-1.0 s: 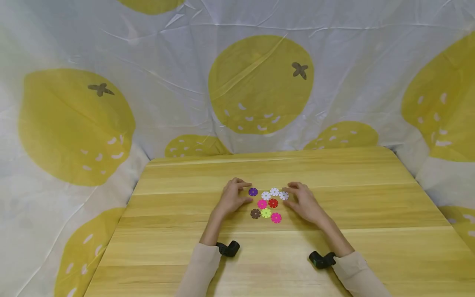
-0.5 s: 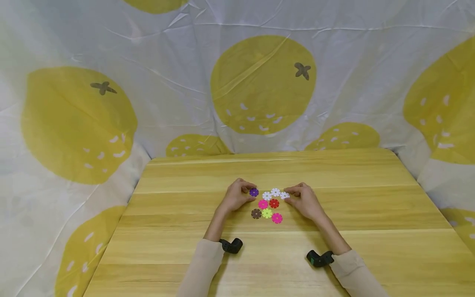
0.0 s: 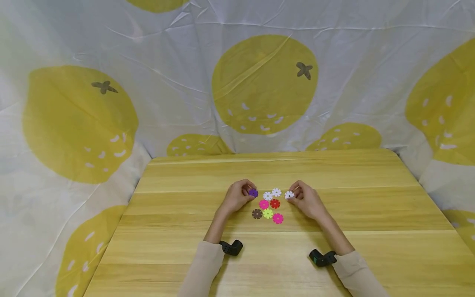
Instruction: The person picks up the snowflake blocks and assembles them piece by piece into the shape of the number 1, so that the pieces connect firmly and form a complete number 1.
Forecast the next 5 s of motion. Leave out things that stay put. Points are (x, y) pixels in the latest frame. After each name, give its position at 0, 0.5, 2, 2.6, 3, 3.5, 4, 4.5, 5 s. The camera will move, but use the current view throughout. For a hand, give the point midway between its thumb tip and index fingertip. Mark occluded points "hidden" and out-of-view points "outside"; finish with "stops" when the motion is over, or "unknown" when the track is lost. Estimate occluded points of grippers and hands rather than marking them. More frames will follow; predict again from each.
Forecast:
purple snowflake block: (254, 193) (254, 191) (263, 195) (263, 195) (265, 194) (266, 195) (265, 194) (262, 195) (253, 194)
white snowflake block: (289, 195) (286, 194) (272, 195) (272, 194) (273, 194) (272, 194) (272, 193) (268, 195) (260, 196)
left hand: (250, 194) (250, 192) (259, 195) (260, 195) (259, 193) (261, 194) (260, 193) (265, 196) (258, 197)
right hand: (285, 196) (282, 193) (269, 194) (269, 194) (270, 194) (268, 194) (268, 193) (266, 196) (266, 208)

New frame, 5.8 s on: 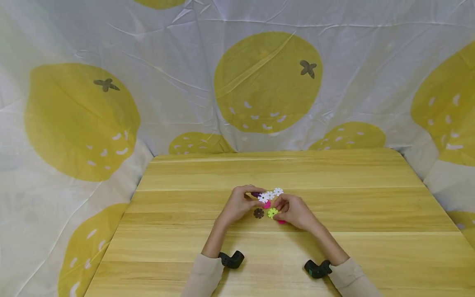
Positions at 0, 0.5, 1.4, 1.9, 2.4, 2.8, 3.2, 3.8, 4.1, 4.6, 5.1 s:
yellow snowflake block: (272, 213) (274, 200) (274, 196) (271, 197) (272, 195) (271, 197) (272, 196) (271, 197) (269, 196) (264, 195) (262, 195)
right hand: (269, 214) (270, 201) (269, 195) (269, 197) (270, 195) (270, 197) (271, 194) (269, 195) (271, 196) (277, 207) (278, 218)

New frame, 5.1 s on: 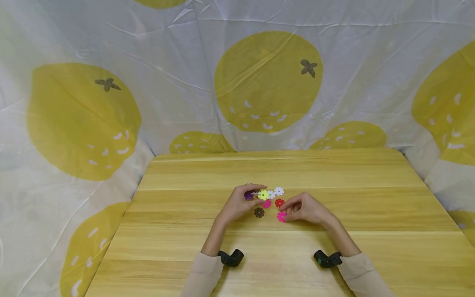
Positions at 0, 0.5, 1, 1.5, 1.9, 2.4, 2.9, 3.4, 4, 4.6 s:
white snowflake block: (255, 195) (256, 195) (258, 196) (259, 196) (259, 197) (260, 198) (257, 196) (258, 194) (250, 196) (243, 198)
yellow snowflake block: (263, 195) (264, 196) (265, 196) (267, 197) (267, 198) (268, 200) (265, 197) (266, 195) (261, 197) (249, 196)
pink snowflake block: (282, 217) (283, 219) (278, 204) (277, 199) (276, 198) (273, 199) (273, 197) (273, 196) (269, 198) (256, 196)
right hand: (278, 217) (278, 219) (274, 204) (273, 198) (271, 199) (270, 200) (272, 197) (272, 195) (267, 198) (263, 205)

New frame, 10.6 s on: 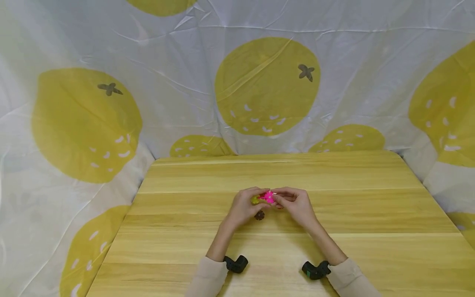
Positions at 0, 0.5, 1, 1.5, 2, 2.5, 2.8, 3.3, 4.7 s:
red snowflake block: hidden (279, 204) (279, 204) (278, 204) (282, 205) (274, 202) (273, 201) stops
right hand: (268, 195) (274, 192) (277, 201) (274, 205) (278, 204) (271, 202) stops

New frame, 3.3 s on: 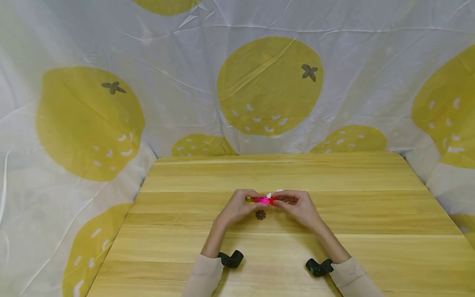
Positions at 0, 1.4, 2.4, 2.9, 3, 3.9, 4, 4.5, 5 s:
red snowflake block: (272, 200) (272, 200) (271, 198) (266, 197) (264, 196) (263, 197) stops

